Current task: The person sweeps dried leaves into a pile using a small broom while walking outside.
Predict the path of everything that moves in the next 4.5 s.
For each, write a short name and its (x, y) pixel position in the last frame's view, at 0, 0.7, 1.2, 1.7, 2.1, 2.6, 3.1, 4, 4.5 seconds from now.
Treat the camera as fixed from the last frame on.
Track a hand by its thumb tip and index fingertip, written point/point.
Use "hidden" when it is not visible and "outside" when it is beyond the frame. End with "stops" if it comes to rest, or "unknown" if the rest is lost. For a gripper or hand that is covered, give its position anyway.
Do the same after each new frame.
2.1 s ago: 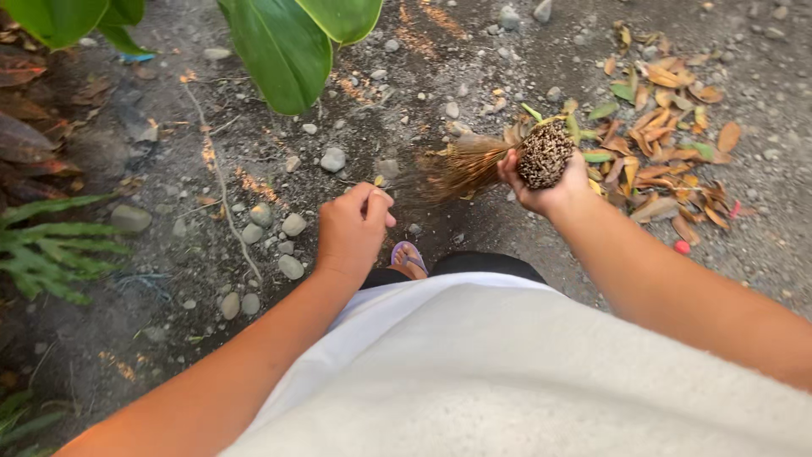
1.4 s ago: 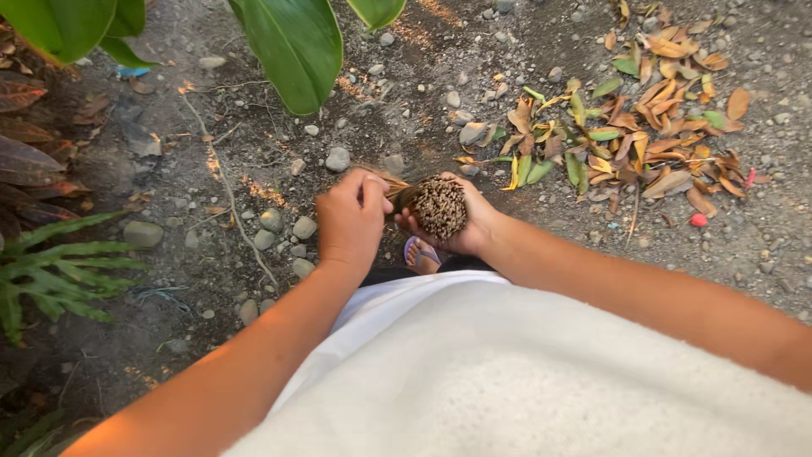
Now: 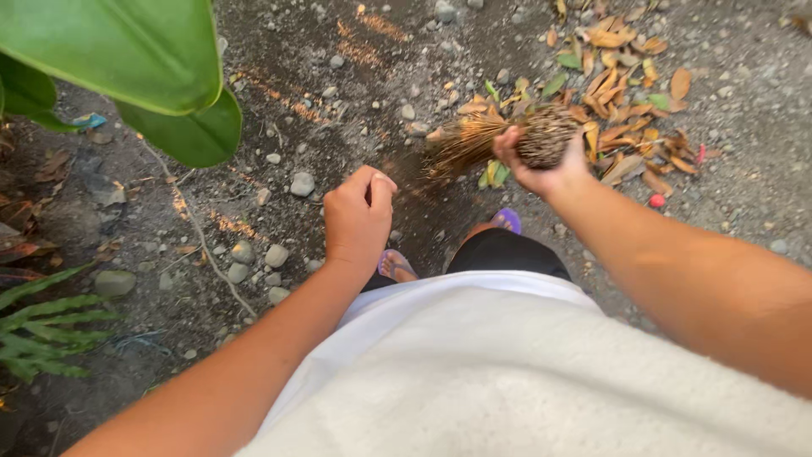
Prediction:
small stick broom with black band: (505, 140) (593, 165) (722, 73) (630, 53) (807, 83) (736, 141) (779, 97) outside outside
pile of dried leaves: (603, 108) (663, 63) (707, 33) (693, 43) outside outside outside outside outside
left hand: (380, 175)/(391, 187) (544, 118)/(550, 134) (586, 100)/(590, 115) (603, 93)/(605, 109) (662, 30)/(659, 50) outside outside outside outside
right hand: (550, 121)/(510, 132) (651, 137)/(598, 164) (782, 42)/(714, 71) (678, 24)/(627, 45) outside/(795, 118) (789, 135)/(771, 119) outside/(766, 100) outside outside

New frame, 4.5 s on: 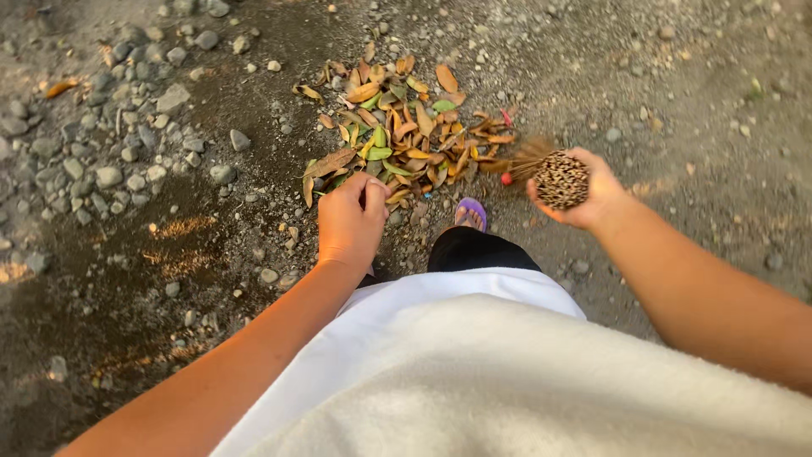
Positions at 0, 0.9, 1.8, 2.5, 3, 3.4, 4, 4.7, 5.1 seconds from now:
small stick broom with black band: (548, 173) (582, 71) outside outside outside outside outside outside outside
pile of dried leaves: (400, 129) (451, 101) (370, 98) (310, 88) outside hidden hidden hidden hidden
left hand: (375, 183)/(386, 194) (483, 136)/(488, 141) (306, 127)/(323, 130) (194, 83)/(218, 91) (96, 53)/(128, 61) outside outside outside outside
right hand: (566, 151)/(541, 162) (590, 45)/(570, 71) outside/(344, 4) outside outside outside outside outside outside

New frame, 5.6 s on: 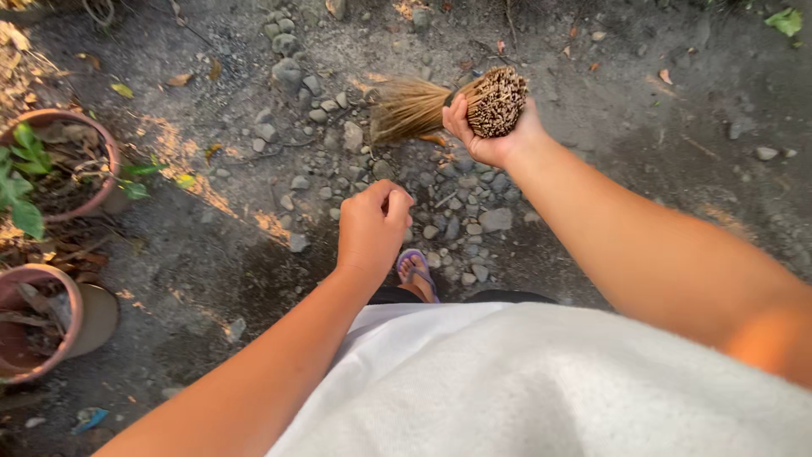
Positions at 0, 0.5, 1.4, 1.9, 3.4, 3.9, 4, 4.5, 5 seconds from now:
small stick broom with black band: (454, 107) (527, 106) outside (505, 3) outside outside outside outside outside
left hand: (398, 192)/(408, 204) (383, 112)/(394, 127) outside outside outside outside outside outside outside
right hand: (515, 82)/(457, 105) (560, 76)/(529, 79) outside outside/(513, 10) outside outside outside outside outside

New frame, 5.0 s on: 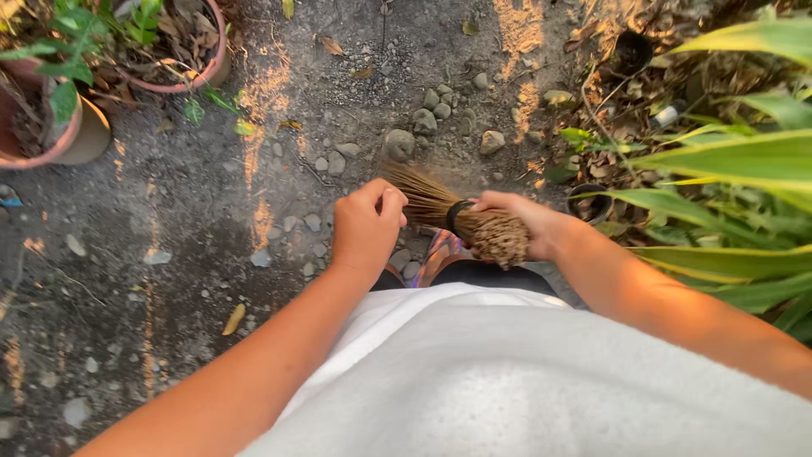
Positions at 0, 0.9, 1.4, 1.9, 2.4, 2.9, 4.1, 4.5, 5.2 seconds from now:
small stick broom with black band: (457, 217) (486, 74) outside outside outside outside outside outside outside
left hand: (393, 190)/(403, 202) (395, 30)/(406, 47) outside outside outside outside outside outside outside
right hand: (481, 206)/(468, 221) (528, 55)/(506, 83) outside outside outside outside outside outside outside

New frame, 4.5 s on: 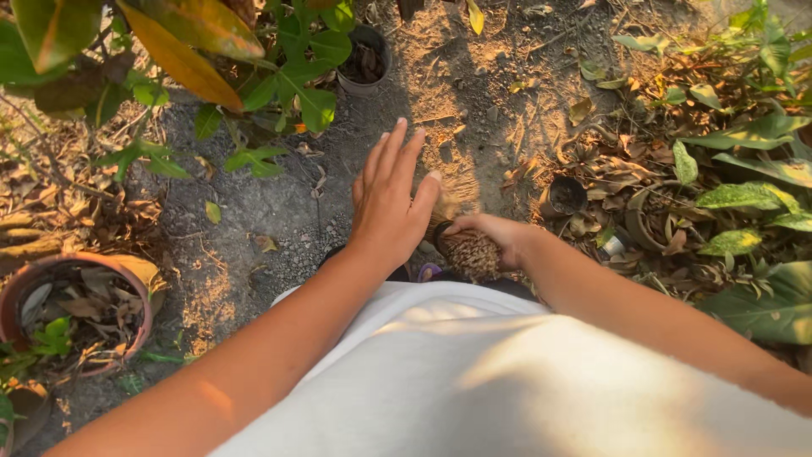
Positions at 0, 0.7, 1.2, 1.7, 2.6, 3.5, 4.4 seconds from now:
small stick broom with black band: (462, 246) (576, 163) (670, 135) (647, 140) (600, 65) outside outside
left hand: (434, 180)/(419, 133) (495, 118)/(482, 78) (613, 88)/(588, 58) (650, 81)/(622, 59) outside outside outside
right hand: (453, 227)/(447, 237) (579, 154)/(570, 166) (722, 134)/(678, 131) (670, 125)/(645, 143) (633, 44)/(603, 68) outside outside

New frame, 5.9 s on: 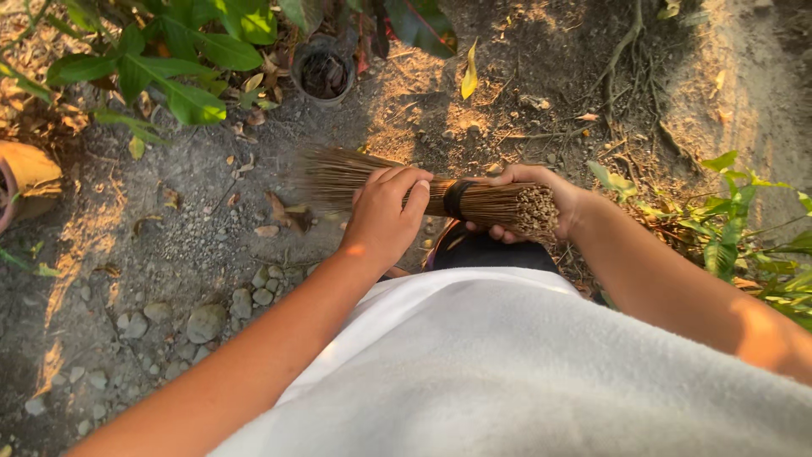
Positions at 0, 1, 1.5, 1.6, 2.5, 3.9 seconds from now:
small stick broom with black band: (444, 197) (566, 50) outside (535, 20) (374, 166) (238, 153)
left hand: (423, 185)/(429, 181) (567, 27)/(558, 27) (529, 57)/(521, 55) (509, 80)/(501, 79) (304, 237)/(305, 225) (235, 269)/(227, 250)
right hand: (498, 179)/(466, 198) (573, 29)/(563, 52) outside (519, 9)/(516, 26) (354, 129)/(350, 160) (225, 116)/(240, 150)

